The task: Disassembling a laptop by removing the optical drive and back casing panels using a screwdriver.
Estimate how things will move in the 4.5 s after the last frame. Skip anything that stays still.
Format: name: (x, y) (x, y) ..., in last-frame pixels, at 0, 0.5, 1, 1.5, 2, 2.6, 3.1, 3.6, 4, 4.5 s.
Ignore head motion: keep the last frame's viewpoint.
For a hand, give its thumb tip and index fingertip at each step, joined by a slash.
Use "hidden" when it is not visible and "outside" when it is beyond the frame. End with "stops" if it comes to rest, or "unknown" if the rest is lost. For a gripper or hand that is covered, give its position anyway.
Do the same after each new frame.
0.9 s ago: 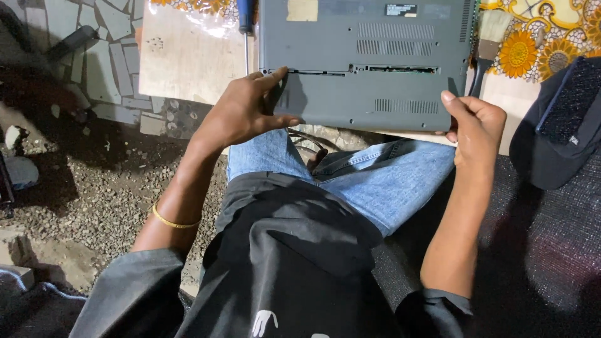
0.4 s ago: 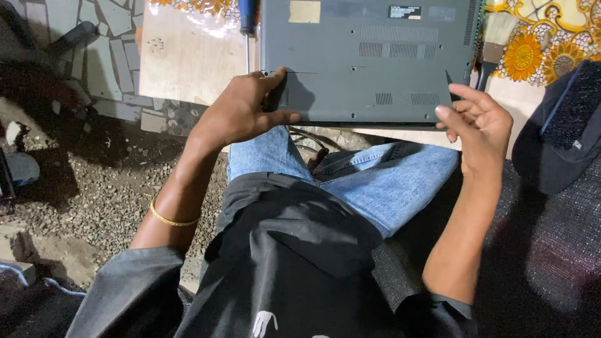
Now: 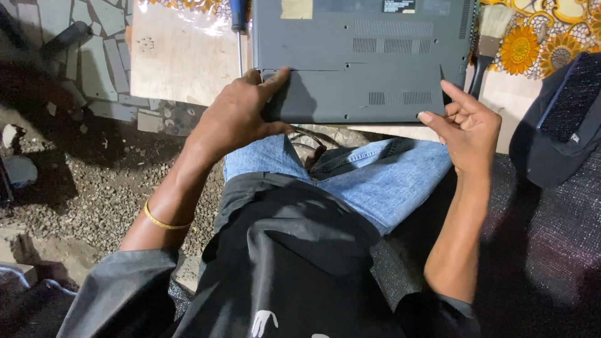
gray laptop: (362, 43) (362, 43) (359, 40) (360, 42) (355, 40) (345, 42) stops
gray laptop back access panel: (355, 95) (354, 96) (352, 91) (349, 94) (334, 90) (317, 91) (336, 94) stops
left hand: (286, 130)/(285, 67) (285, 124)/(290, 72) (286, 124)/(287, 77) (284, 118)/(283, 79) (251, 114)/(231, 84) (219, 75)/(217, 71) (213, 68)/(209, 65) (212, 67)/(209, 67) (209, 72)/(209, 73) (341, 122)/(349, 107)
right hand: (425, 118)/(444, 84) (418, 119)/(439, 85) (410, 111)/(437, 83) (388, 106)/(437, 84) (372, 107)/(435, 90) (405, 123)/(440, 112) (471, 103)/(493, 95) (519, 55)/(534, 48) (512, 54)/(527, 40) (405, 132)/(423, 111)

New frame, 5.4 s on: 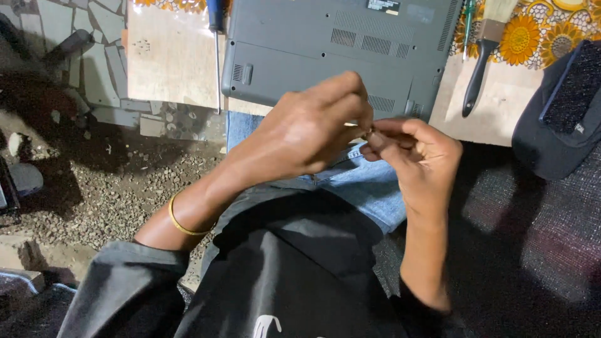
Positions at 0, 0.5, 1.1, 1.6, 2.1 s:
small metal clump of screws: (368, 132) (375, 128) (372, 127) (355, 110) (351, 98)
left hand: (358, 128)/(355, 123) (350, 126)/(362, 119) (364, 128)/(375, 119) (351, 106)/(355, 100) (335, 100)/(336, 92)
right hand: (370, 142)/(375, 122) (385, 137)/(388, 125) (379, 126)/(388, 122) (367, 104)/(372, 104) (361, 108)/(367, 101)

